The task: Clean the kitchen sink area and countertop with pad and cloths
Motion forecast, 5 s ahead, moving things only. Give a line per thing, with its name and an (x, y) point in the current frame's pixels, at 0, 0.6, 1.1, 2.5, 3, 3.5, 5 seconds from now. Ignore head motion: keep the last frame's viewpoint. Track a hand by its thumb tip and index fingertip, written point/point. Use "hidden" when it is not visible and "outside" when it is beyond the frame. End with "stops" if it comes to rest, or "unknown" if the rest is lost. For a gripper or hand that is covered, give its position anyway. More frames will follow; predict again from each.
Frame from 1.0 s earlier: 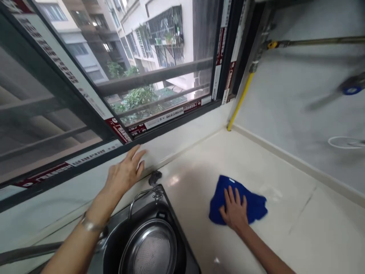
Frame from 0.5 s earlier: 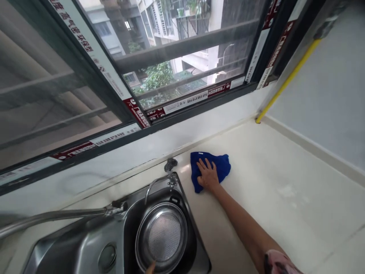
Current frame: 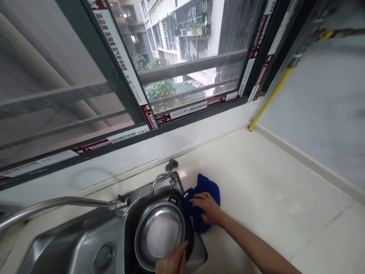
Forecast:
blue cleaning cloth: (202, 201) (303, 263) (240, 265) outside outside (125, 251) (216, 252)
right hand: (205, 218)/(192, 208) (298, 273)/(288, 252) outside/(231, 244) outside outside (119, 254)/(119, 244) (212, 248)/(210, 236)

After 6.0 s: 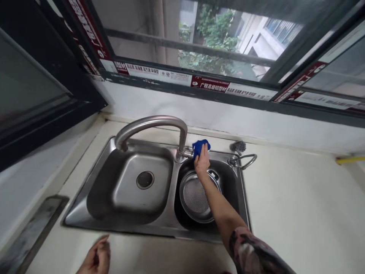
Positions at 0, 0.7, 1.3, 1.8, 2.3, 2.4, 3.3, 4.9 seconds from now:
blue cleaning cloth: (200, 148) (190, 155) (180, 166) (171, 155) (181, 156) (182, 156) (179, 181) hidden
right hand: (198, 157)/(203, 145) (185, 164)/(188, 156) (179, 176)/(175, 162) (174, 163)/(171, 151) (185, 161)/(176, 152) (185, 159)/(175, 150) (178, 179)/(176, 171) unknown

